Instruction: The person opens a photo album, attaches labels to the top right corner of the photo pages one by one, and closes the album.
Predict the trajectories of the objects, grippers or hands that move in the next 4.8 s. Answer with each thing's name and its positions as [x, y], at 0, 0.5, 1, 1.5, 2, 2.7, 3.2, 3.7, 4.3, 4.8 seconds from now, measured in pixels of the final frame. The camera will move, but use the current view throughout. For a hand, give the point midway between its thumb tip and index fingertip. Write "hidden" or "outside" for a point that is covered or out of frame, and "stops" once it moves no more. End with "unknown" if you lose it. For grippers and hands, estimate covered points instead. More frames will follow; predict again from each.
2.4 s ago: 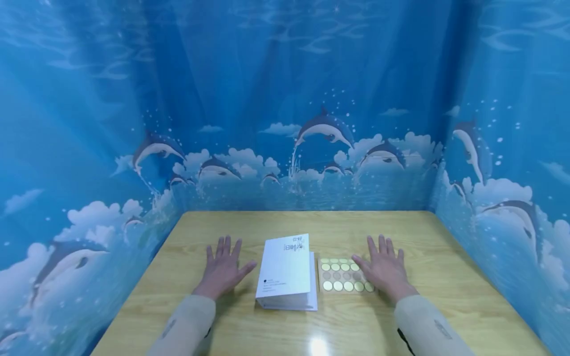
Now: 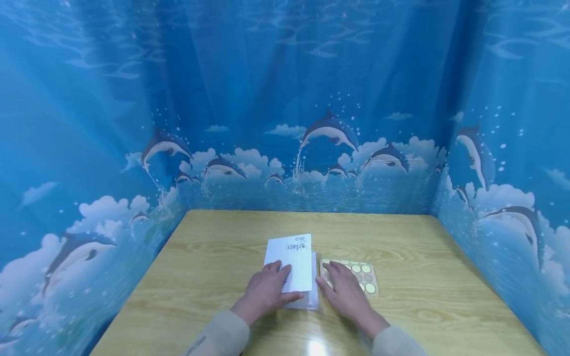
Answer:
white photo album: [291, 272] [293, 273] [295, 273] [291, 273] [283, 271] [280, 272] stops
left hand: [295, 280] [294, 274] [288, 265] [268, 257] [240, 255] [231, 269] [228, 285] [233, 288] [276, 278] [294, 283]
right hand: [321, 271] [313, 277] [311, 282] [308, 287] [309, 287] [315, 287] [315, 286] [313, 286] [319, 279] [317, 280]

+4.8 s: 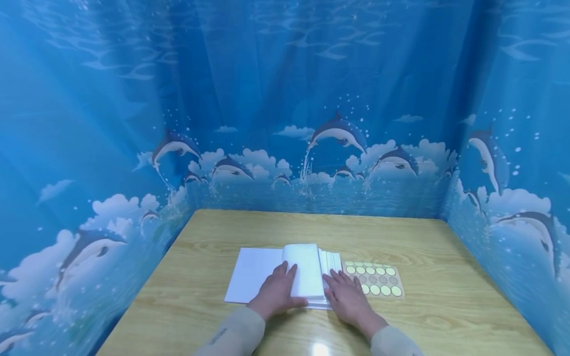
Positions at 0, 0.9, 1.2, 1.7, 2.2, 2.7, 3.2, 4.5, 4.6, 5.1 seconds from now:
white photo album: [284, 277] [285, 276] [285, 277] [285, 276] [285, 276] [285, 277] [285, 277] [290, 282] [290, 282] [300, 285]

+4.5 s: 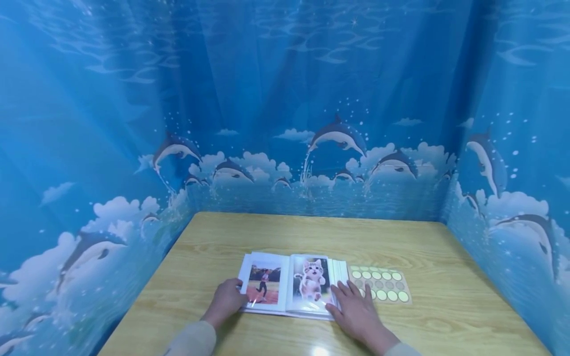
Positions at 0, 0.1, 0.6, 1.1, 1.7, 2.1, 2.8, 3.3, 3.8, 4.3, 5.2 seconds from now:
sheet of round gold labels: [379, 285] [379, 285] [379, 285] [379, 285] [379, 285] [379, 285] [379, 285] [379, 285] [397, 288] [395, 281] [365, 264]
left hand: [243, 295] [244, 295] [253, 297] [253, 292] [277, 271] [307, 269] [352, 276] [362, 285] [363, 288] [363, 277] [335, 263]

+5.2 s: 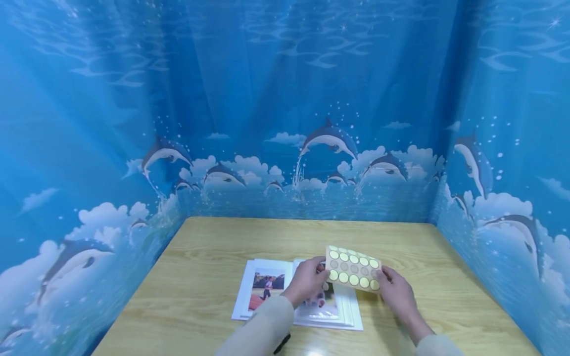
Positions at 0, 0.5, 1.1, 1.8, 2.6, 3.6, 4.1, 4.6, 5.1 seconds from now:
sheet of round gold labels: [354, 269] [354, 270] [346, 275] [343, 281] [343, 281] [345, 283] [348, 286] [354, 291] [376, 295]
round gold label: hidden hidden hidden hidden hidden [336, 275] [343, 273] [364, 265] [368, 266]
left hand: [328, 265] [330, 268] [330, 274] [331, 280] [331, 281] [331, 279] [330, 280] [330, 281] [352, 289]
right hand: [381, 268] [378, 269] [336, 271] [331, 276] [333, 277] [337, 278] [342, 276] [363, 265] [372, 264]

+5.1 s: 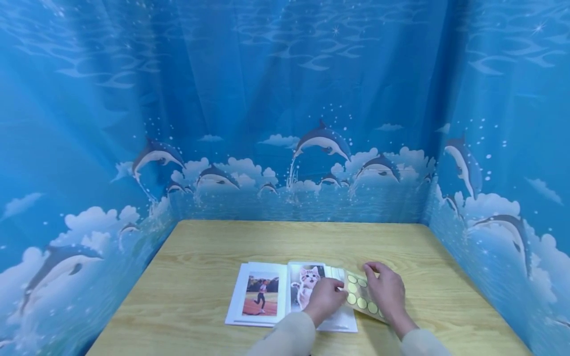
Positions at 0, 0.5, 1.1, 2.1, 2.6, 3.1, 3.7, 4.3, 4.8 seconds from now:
sheet of round gold labels: [370, 297] [383, 306] stops
round gold label: [362, 267] [358, 269] [351, 271] [323, 270] [310, 268] [299, 266] [288, 265] [281, 264] [282, 265]
left hand: [346, 290] [344, 290] [317, 281] [264, 300] [267, 305] stops
right hand: [365, 265] [362, 268] [354, 270] [327, 269] [313, 268] [301, 267] [290, 263] [283, 264] [282, 266]

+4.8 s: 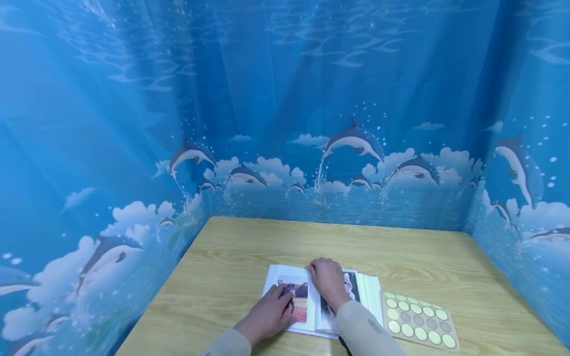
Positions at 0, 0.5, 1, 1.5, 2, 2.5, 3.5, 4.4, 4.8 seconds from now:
right hand: [309, 268] [303, 275] [298, 282] [297, 287] unknown

